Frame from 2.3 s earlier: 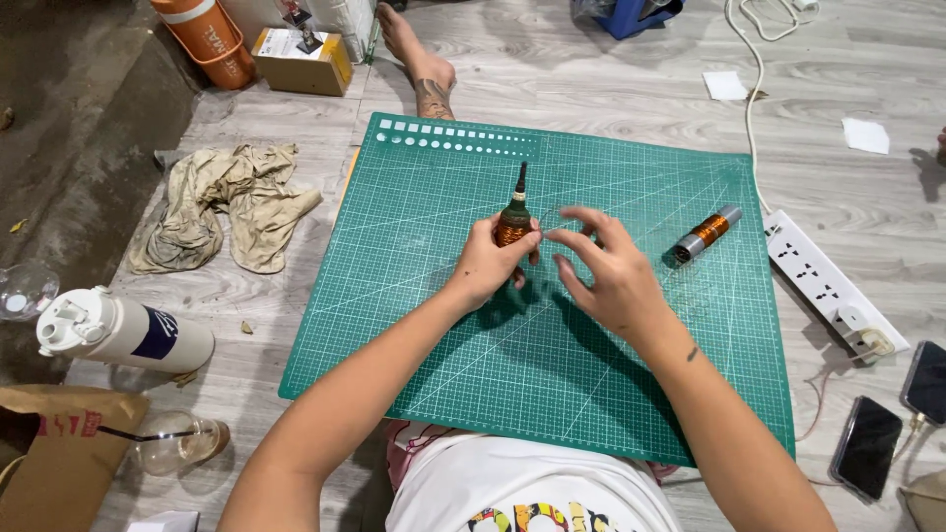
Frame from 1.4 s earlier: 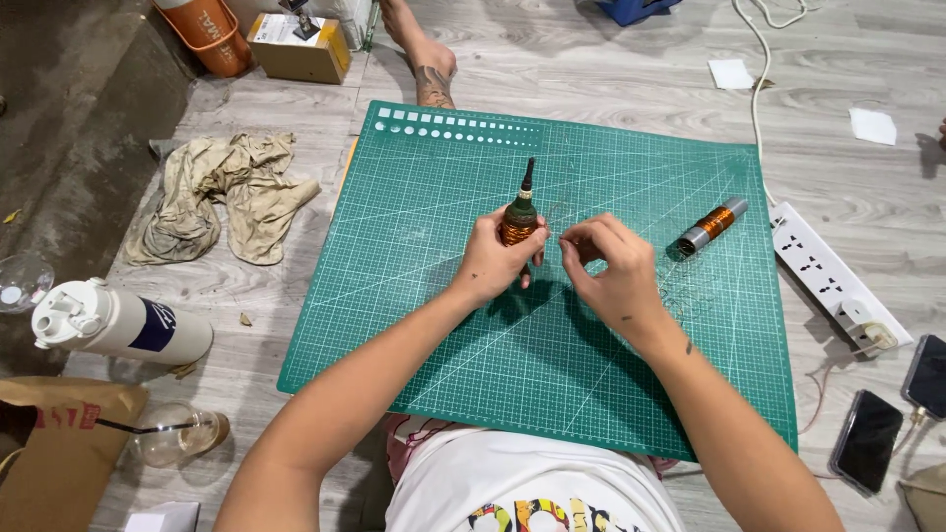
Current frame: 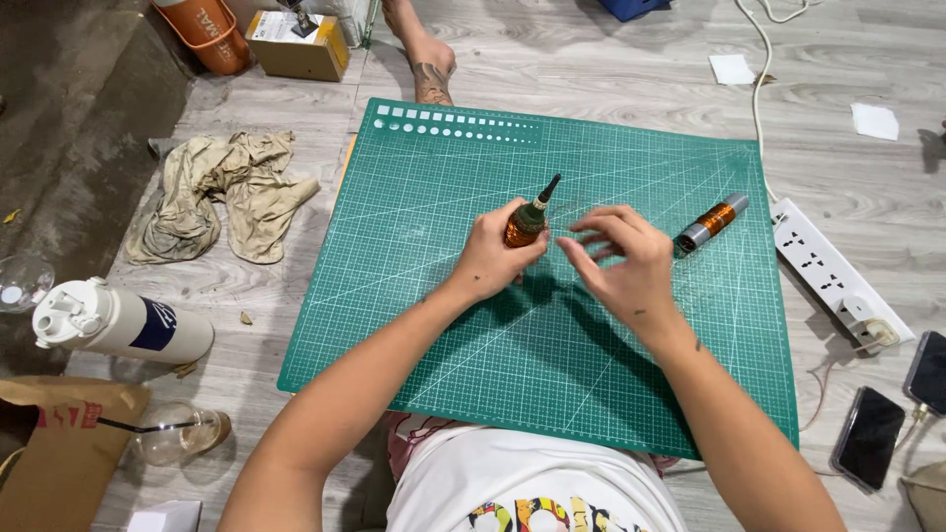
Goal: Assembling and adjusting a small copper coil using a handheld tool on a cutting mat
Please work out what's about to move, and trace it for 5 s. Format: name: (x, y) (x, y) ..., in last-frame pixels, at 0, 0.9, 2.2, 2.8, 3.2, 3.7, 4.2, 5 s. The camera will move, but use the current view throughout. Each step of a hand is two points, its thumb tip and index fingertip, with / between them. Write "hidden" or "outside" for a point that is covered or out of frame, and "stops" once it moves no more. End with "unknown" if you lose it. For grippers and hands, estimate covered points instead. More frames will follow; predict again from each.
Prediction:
green tool with black tip wrapped in copper wire: (526, 222) (537, 239) (528, 227) (521, 214) (513, 206) (504, 202) stops
left hand: (548, 241)/(542, 232) (550, 259)/(542, 243) (556, 242)/(539, 226) (548, 227)/(543, 221) (544, 218)/(541, 211) (540, 207)/(533, 205) stops

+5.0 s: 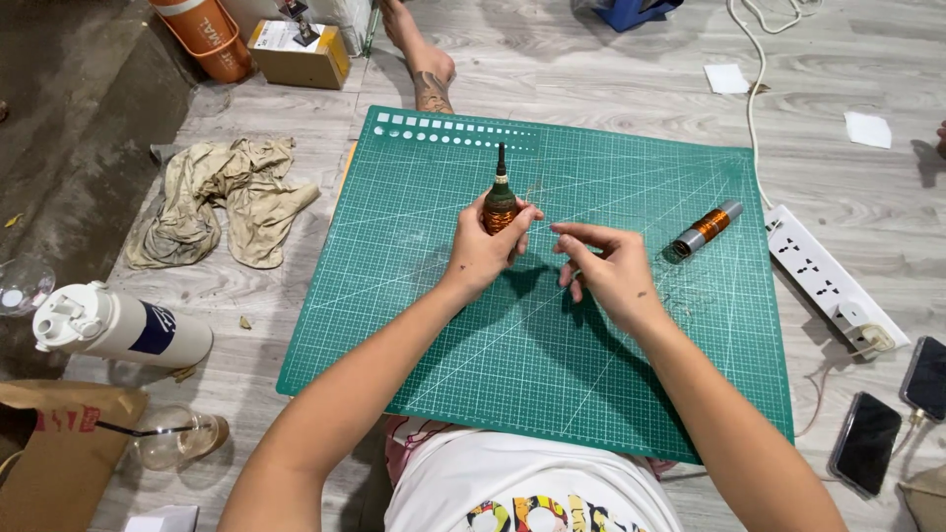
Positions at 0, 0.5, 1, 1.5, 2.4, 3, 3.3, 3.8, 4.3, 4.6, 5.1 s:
green tool with black tip wrapped in copper wire: (500, 207) (514, 215) (522, 220) (526, 224) (520, 222) (531, 241) (530, 237) (524, 231) (513, 216) (506, 210) (477, 194)
left hand: (537, 207)/(528, 207) (542, 223)/(539, 218) (558, 229)/(554, 223) (555, 238)/(552, 234) (545, 238)/(536, 234) (552, 266)/(540, 259) (551, 263)/(548, 253) (548, 256)/(545, 244) (544, 235)/(538, 223) (542, 226)/(533, 216) (507, 195)/(502, 192)
right hand: (563, 238)/(554, 226) (548, 244)/(547, 227) (547, 237)/(551, 234) (547, 239)/(568, 234) (587, 223)/(584, 223) (564, 247)/(564, 244) (568, 239)/(567, 239) (607, 215)/(607, 214) (642, 199)/(641, 199) (643, 192)/(642, 188) (635, 215)/(640, 176)

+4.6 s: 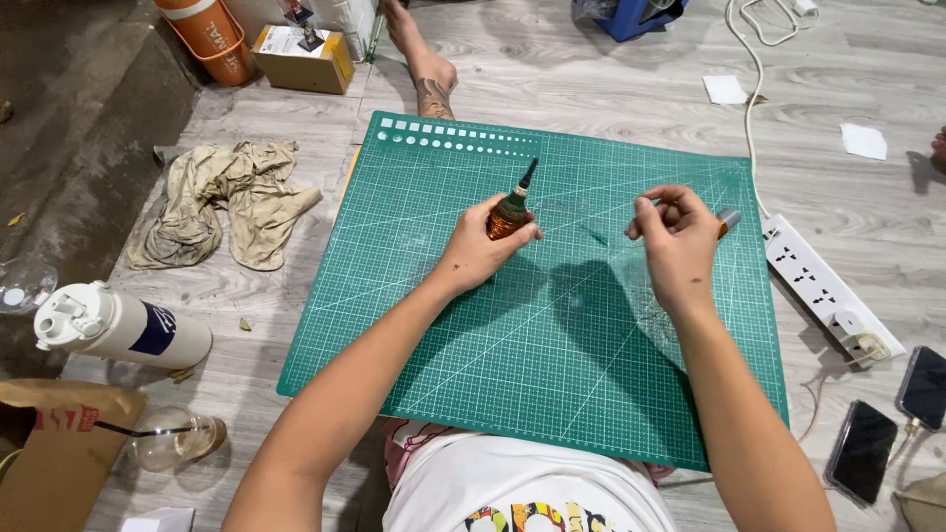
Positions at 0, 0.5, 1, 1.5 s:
green tool with black tip wrapped in copper wire: (507, 216) (478, 199) (486, 204) (477, 200)
left hand: (543, 232)/(534, 221) (508, 200)/(503, 198) (516, 209)/(512, 204) (509, 204)/(502, 202)
right hand: (642, 199)/(640, 196) (633, 222)/(639, 184) (646, 202)/(640, 183) (603, 234)/(613, 175)

